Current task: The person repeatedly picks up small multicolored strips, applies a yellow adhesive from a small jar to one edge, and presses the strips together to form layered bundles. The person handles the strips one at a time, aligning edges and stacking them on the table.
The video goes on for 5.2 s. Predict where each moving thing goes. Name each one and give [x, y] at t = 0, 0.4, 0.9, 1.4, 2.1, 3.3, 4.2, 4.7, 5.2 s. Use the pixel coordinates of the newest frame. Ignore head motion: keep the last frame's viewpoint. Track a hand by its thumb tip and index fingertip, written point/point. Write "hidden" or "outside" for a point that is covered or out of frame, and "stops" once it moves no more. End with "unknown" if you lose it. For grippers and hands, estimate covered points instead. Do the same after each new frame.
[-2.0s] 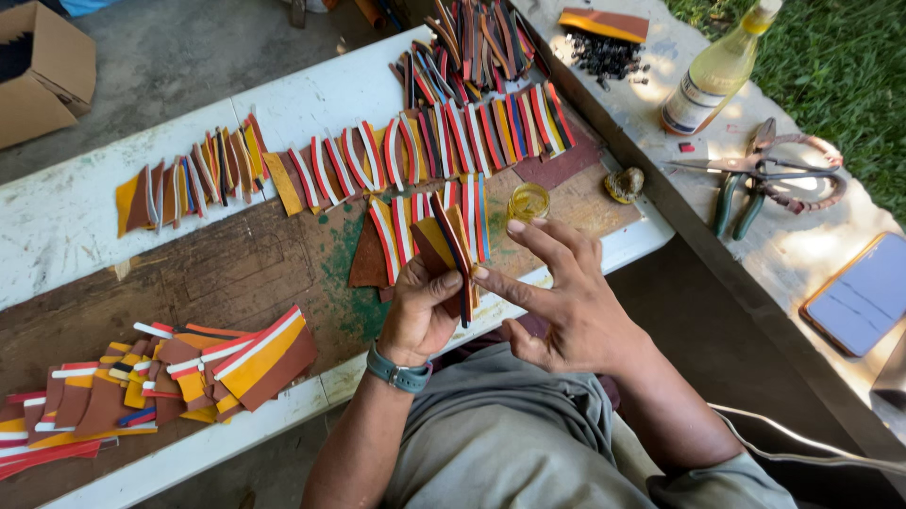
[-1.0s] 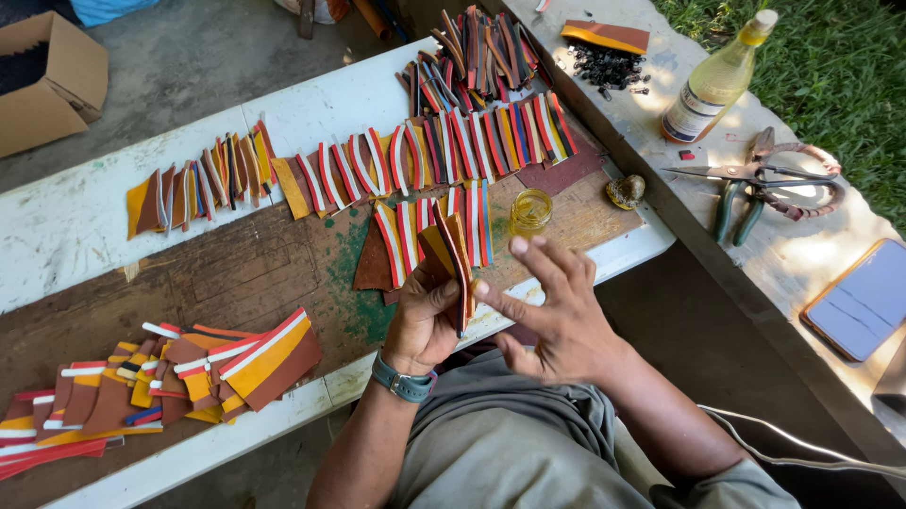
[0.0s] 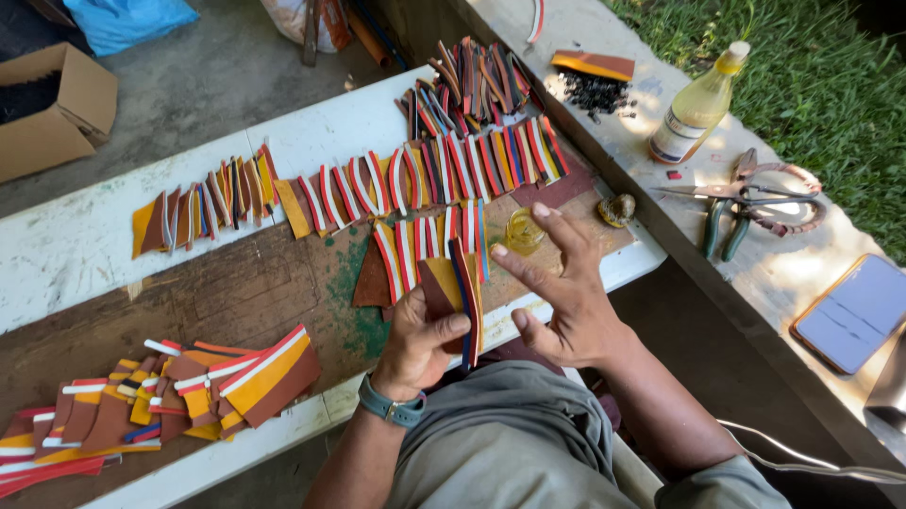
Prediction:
brown and yellow piece with blue and red stripes: [453, 294] [441, 286] [439, 287] [449, 299] [427, 282] [465, 286] [443, 270] [447, 302] [353, 276]
left hand: [462, 319]/[467, 276] [454, 308]/[449, 275] [454, 298]/[438, 286] [463, 320]/[462, 286] [436, 301]/[432, 268] [474, 309]/[475, 271] [445, 292]/[445, 260] [439, 321]/[444, 274] [353, 278]/[350, 259]
right hand: [512, 313]/[497, 253] [504, 353]/[481, 307] [499, 325]/[478, 283] [517, 336]/[501, 266] [520, 326]/[514, 279] [532, 339]/[497, 282] [503, 391]/[475, 354] [507, 294]/[494, 249] [541, 301]/[551, 241]

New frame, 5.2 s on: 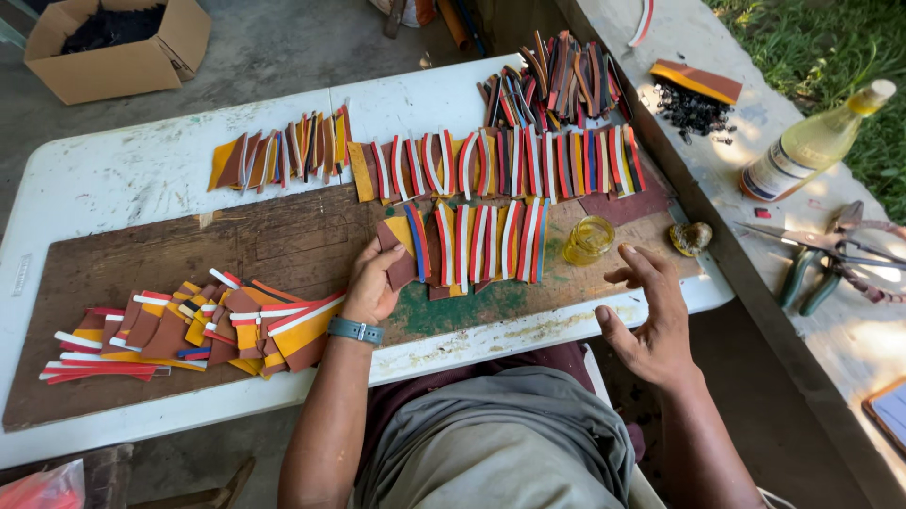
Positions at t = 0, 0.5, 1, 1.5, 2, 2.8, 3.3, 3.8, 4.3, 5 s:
brown and yellow piece with white stripe: [226, 163] [226, 163] [226, 163] [226, 163] [217, 159] [492, 251] [549, 252] [516, 250] [507, 316] [519, 300]
left hand: [404, 247]/[404, 227] [415, 248]/[391, 225] [323, 200]/[329, 201] [252, 174]/[230, 167] [248, 187]/[241, 182] [461, 239]/[465, 234] [544, 256]/[536, 227] [525, 252]/[518, 224] [490, 312]/[487, 314] [497, 310]/[496, 305]
right hand: [598, 308]/[623, 249] [599, 300]/[626, 244] [578, 296]/[603, 242] [537, 301]/[554, 245] [535, 305]/[549, 254] [514, 268]/[528, 188] [546, 270]/[588, 197] [542, 286]/[587, 209] [600, 262]/[590, 226] [634, 276]/[619, 233]

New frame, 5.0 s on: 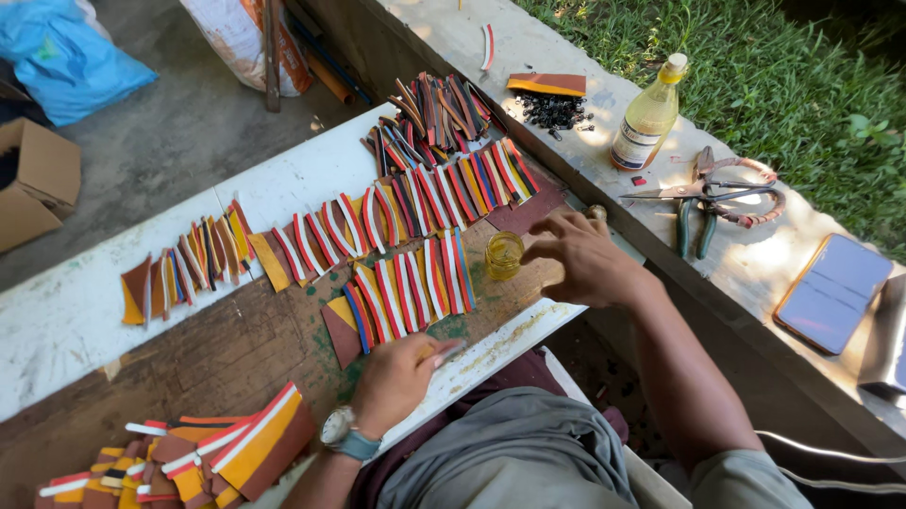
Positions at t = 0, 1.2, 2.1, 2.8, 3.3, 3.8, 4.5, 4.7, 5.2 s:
brown and yellow piece with white stripe: [443, 351] [421, 360] [412, 339] [419, 367] [417, 362] [383, 352] [417, 351] [445, 359] [428, 354]
left hand: [434, 361]/[433, 356] [425, 337]/[433, 321] [416, 319]/[415, 293] [420, 339]/[429, 319] [414, 338]/[422, 316] [393, 335]/[399, 316] [424, 330]/[432, 313] [441, 334]/[451, 319] [425, 331]/[432, 315]
right hand: [545, 293]/[521, 258] [465, 358]/[446, 297] [442, 379]/[456, 313] [459, 393]/[439, 331] [454, 387]/[435, 334] [532, 286]/[498, 255] [534, 370]/[504, 326] [510, 394]/[472, 335] [495, 398]/[465, 352]

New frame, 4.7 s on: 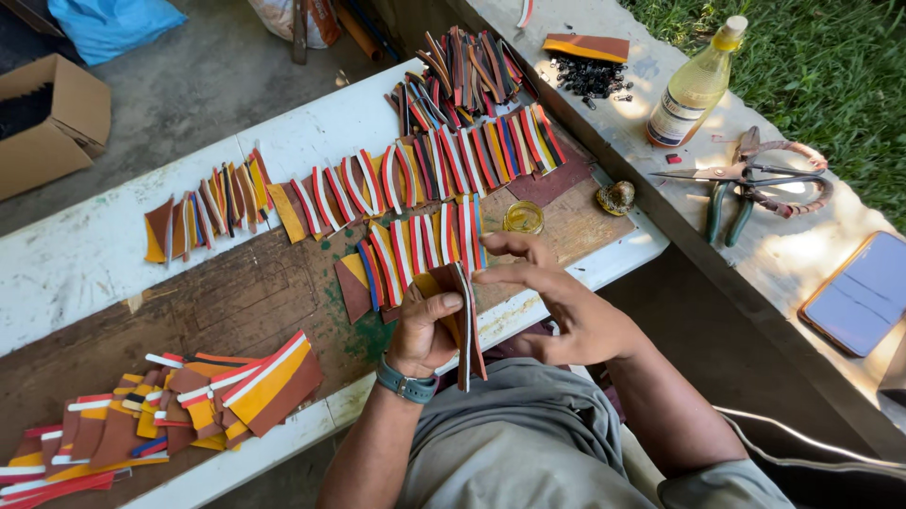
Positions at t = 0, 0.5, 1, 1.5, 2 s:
brown and yellow piece with white stripe: [456, 317] [440, 310] [439, 311] [417, 282] [415, 270]
left hand: [453, 296]/[464, 281] [437, 291]/[444, 276] [433, 291]/[439, 275] [411, 267]/[409, 250] [454, 284]/[433, 249]
right hand: [521, 355]/[484, 295] [506, 358]/[477, 312] [484, 360]/[461, 304] [455, 323]/[478, 253] [469, 301]/[494, 237]

